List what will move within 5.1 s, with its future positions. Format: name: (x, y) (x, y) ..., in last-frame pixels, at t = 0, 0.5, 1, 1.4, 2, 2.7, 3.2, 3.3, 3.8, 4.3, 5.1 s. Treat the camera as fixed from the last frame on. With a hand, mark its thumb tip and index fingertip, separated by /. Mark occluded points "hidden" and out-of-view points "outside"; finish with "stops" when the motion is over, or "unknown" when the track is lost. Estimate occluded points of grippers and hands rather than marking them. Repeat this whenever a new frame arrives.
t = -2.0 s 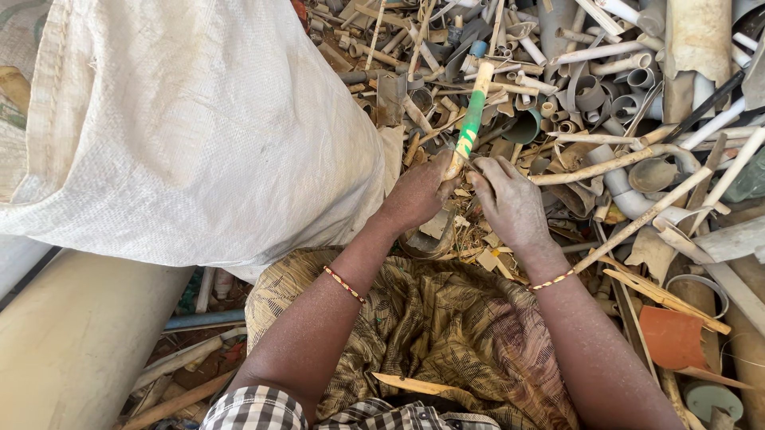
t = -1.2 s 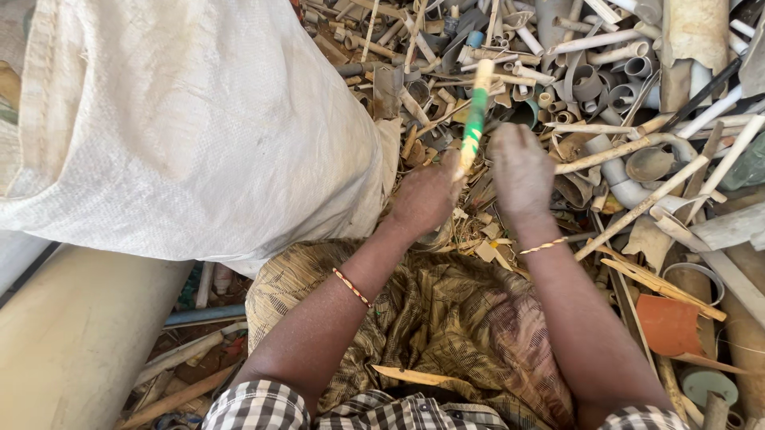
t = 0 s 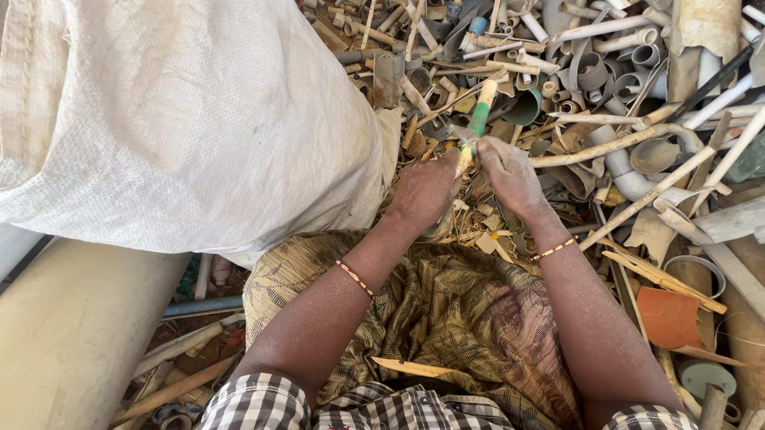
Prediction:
bent cream pipe with green tape: (475, 131) (490, 157) (494, 141) (492, 141) (489, 141) (488, 143) (497, 138) (496, 138) (503, 140) (506, 168) (509, 165)
small wooden-handled knife: (471, 139) (527, 177) (538, 166) (536, 165) (538, 164) (547, 151) (534, 170) (533, 170) (545, 166) (530, 174) (536, 168)
left hand: (459, 177)/(448, 163) (471, 185)/(467, 169) (460, 161)/(465, 139) (456, 157)/(461, 138) (462, 158)/(456, 148) (447, 154)/(456, 140) (453, 162)/(463, 149) (458, 165)/(467, 149) (477, 183)/(474, 154) (478, 180)/(485, 169) (475, 186)/(490, 183)
right hand: (481, 146)/(478, 170) (525, 128)/(516, 131) (534, 132)/(536, 122) (526, 133)/(530, 124) (520, 133)/(525, 121) (510, 137)/(515, 126) (533, 131)/(533, 133) (538, 133)/(532, 137) (556, 129)/(541, 126) (535, 132)/(513, 135) (511, 130)/(516, 126)

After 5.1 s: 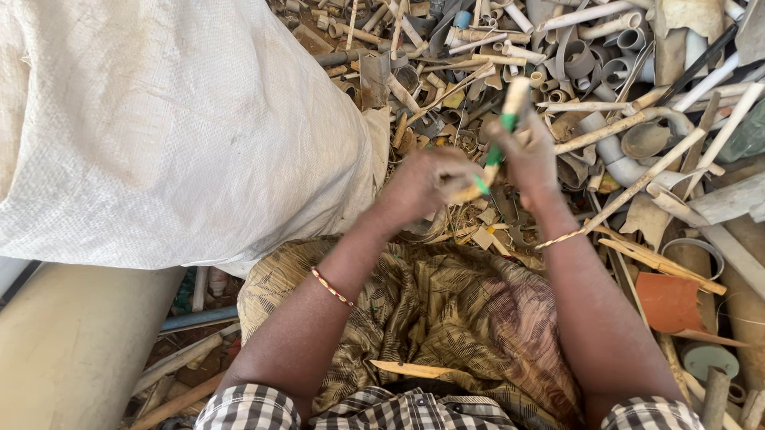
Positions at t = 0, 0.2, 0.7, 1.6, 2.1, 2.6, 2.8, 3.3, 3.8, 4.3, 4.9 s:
bent cream pipe with green tape: (495, 159) (498, 159) (478, 156) (470, 143) (463, 145) (454, 129) (427, 113) (402, 128) (460, 166) (447, 145) (446, 147)
small wooden-handled knife: (521, 161) (523, 159) (507, 162) (513, 163) (510, 164) (501, 164) (496, 159) (502, 138) (523, 146) (478, 145) (460, 136)
left hand: (461, 181)/(475, 178) (400, 146)/(420, 151) (405, 149)/(405, 154) (459, 170)/(450, 141) (445, 171)/(442, 129) (429, 134)/(431, 132) (402, 112)/(411, 109) (393, 103)/(408, 95) (457, 164)/(468, 169) (454, 176)/(454, 173) (451, 180)/(444, 166)
right hand: (495, 124)/(500, 119) (515, 114)/(508, 120) (498, 131)/(491, 120) (506, 128)/(500, 112) (491, 134)/(496, 121) (488, 126)/(491, 114) (471, 146)/(473, 132) (502, 144)/(506, 131) (493, 126)/(496, 126) (486, 151)/(485, 154) (465, 142)/(468, 149)

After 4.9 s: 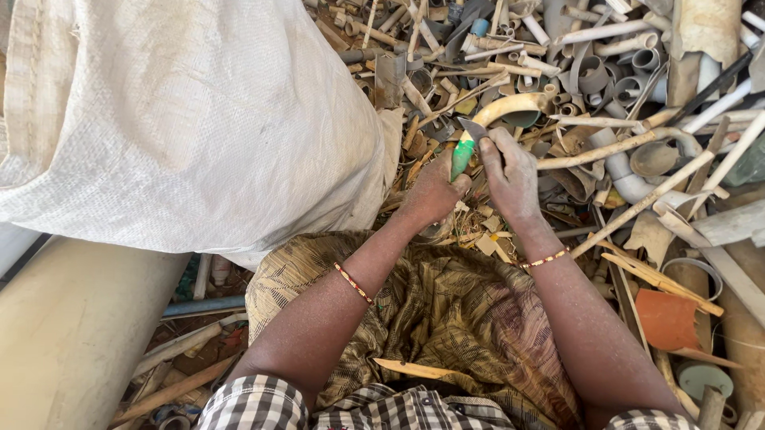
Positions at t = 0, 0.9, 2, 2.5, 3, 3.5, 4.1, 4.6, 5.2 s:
bent cream pipe with green tape: (464, 146) (458, 139) (462, 153) (465, 151) (488, 157) (481, 145) (475, 147) (475, 142) (481, 147)
small wooden-handled knife: (480, 135) (457, 149) (471, 145) (474, 142) (544, 146) (532, 140) (515, 146) (527, 140) (523, 143)
left hand: (468, 179)/(460, 164) (459, 173)/(455, 159) (462, 184)/(451, 165) (464, 181)/(457, 165) (485, 186)/(483, 179) (470, 159)/(472, 141) (464, 160)/(460, 151) (463, 153)/(467, 140) (470, 156)/(464, 150)
right hand: (485, 141)/(487, 149) (471, 150)/(471, 158) (476, 150)/(477, 154) (480, 148)/(482, 155) (522, 126)/(526, 114) (493, 138)/(510, 131) (478, 145)/(491, 136) (490, 138)/(500, 134) (486, 142)/(504, 136)

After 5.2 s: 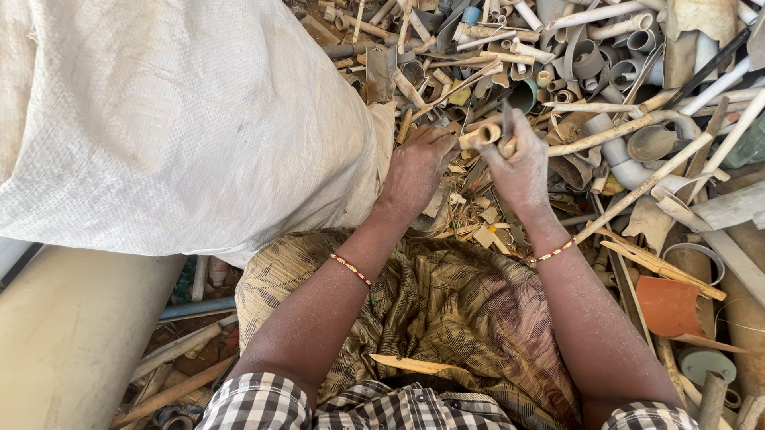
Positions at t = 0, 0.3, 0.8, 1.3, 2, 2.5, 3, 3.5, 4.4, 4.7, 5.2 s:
bent cream pipe with green tape: (466, 141) (468, 141) (467, 139) (463, 140) (472, 147) (480, 140) (481, 176) (479, 158) (476, 151) (481, 142) (477, 135)
small wooden-handled knife: (508, 136) (514, 135) (510, 136) (506, 137) (507, 138) (520, 161) (513, 146) (516, 136) (525, 148) (543, 142) (526, 154)
strip of green tape: hidden hidden hidden hidden hidden (477, 159) (465, 159) hidden hidden (479, 163) (463, 148)
left hand: (456, 151)/(450, 145) (456, 153)/(456, 139) (448, 151)/(449, 139) (449, 150)/(448, 143) (454, 159)/(451, 147) (468, 175)/(458, 170) (455, 146)/(453, 147) (462, 158)/(460, 154) (464, 169)/(458, 162) (481, 181)/(473, 179) (473, 155)/(459, 144)
right hand: (471, 136)/(489, 129) (479, 136)/(494, 128) (472, 137)/(484, 126) (469, 140)/(482, 129) (472, 137)/(498, 135) (521, 116)/(521, 132) (488, 126)/(489, 131) (498, 118)/(508, 118) (489, 132)/(504, 129) (519, 119)/(535, 110) (516, 117)/(521, 124)

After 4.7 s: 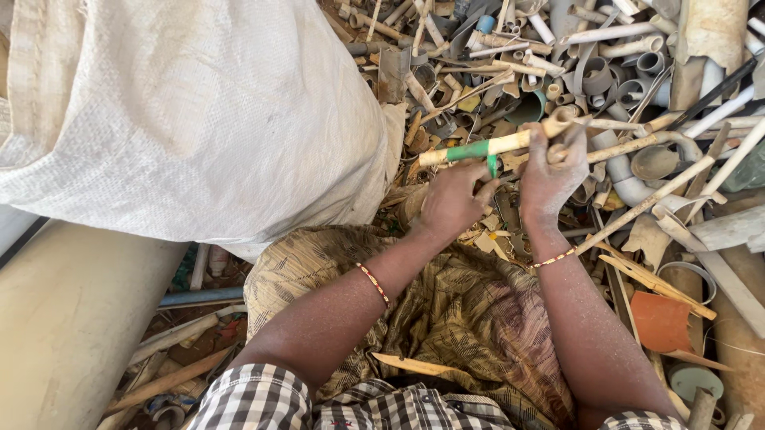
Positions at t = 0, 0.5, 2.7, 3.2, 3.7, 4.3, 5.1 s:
bent cream pipe with green tape: (497, 145) (493, 137) hidden (361, 112) (454, 159) (506, 202) (493, 209)
small wooden-handled knife: (559, 148) (541, 159) hidden (592, 304) (575, 359) hidden hidden
strip of green tape: (493, 166) (477, 150) hidden hidden hidden (494, 229) (504, 252)
left hand: (494, 184)/(486, 181) (488, 157)/(473, 145) (382, 211)/(369, 202) (368, 128)/(353, 111) (435, 148)/(440, 139) (496, 204)/(502, 186) (478, 230)/(479, 209)
right hand: (537, 123)/(554, 116) (535, 122)/(539, 130) unknown

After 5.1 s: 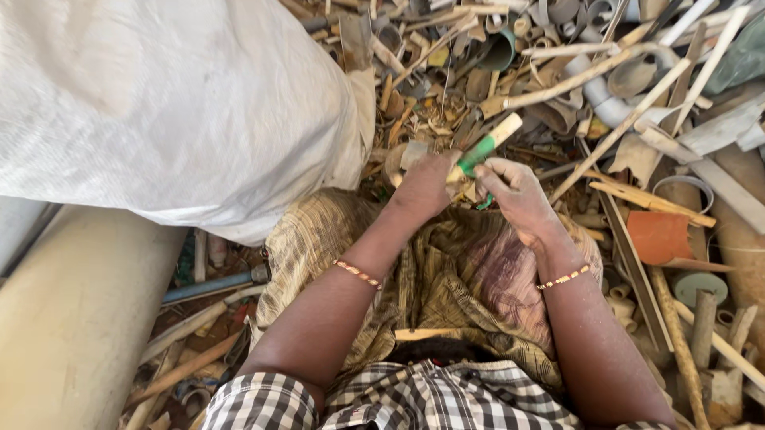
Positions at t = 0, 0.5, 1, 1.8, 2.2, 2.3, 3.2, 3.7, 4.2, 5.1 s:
bent cream pipe with green tape: (469, 160) (449, 157) (470, 158) (487, 188) (459, 132) (464, 132) (468, 144) stops
strip of green tape: (484, 199) (565, 133) hidden hidden hidden hidden hidden hidden hidden hidden
left hand: (457, 185)/(455, 164) (453, 174)/(439, 165) (457, 172)/(459, 147) (479, 190)/(485, 174) (454, 138)/(448, 128) (451, 132)/(398, 101) (452, 156)/(459, 139) (460, 157)/(463, 133) (443, 155)/(453, 140) (460, 155)/(462, 125)
right hand: (477, 170)/(474, 185) (575, 122)/(555, 133) (501, 163)/(510, 137) (503, 147)/(498, 138) (483, 157)/(480, 144) (489, 155)/(485, 145) (489, 155)/(492, 145) (488, 155)/(492, 145) (488, 151)/(490, 146) (505, 146)/(489, 143)

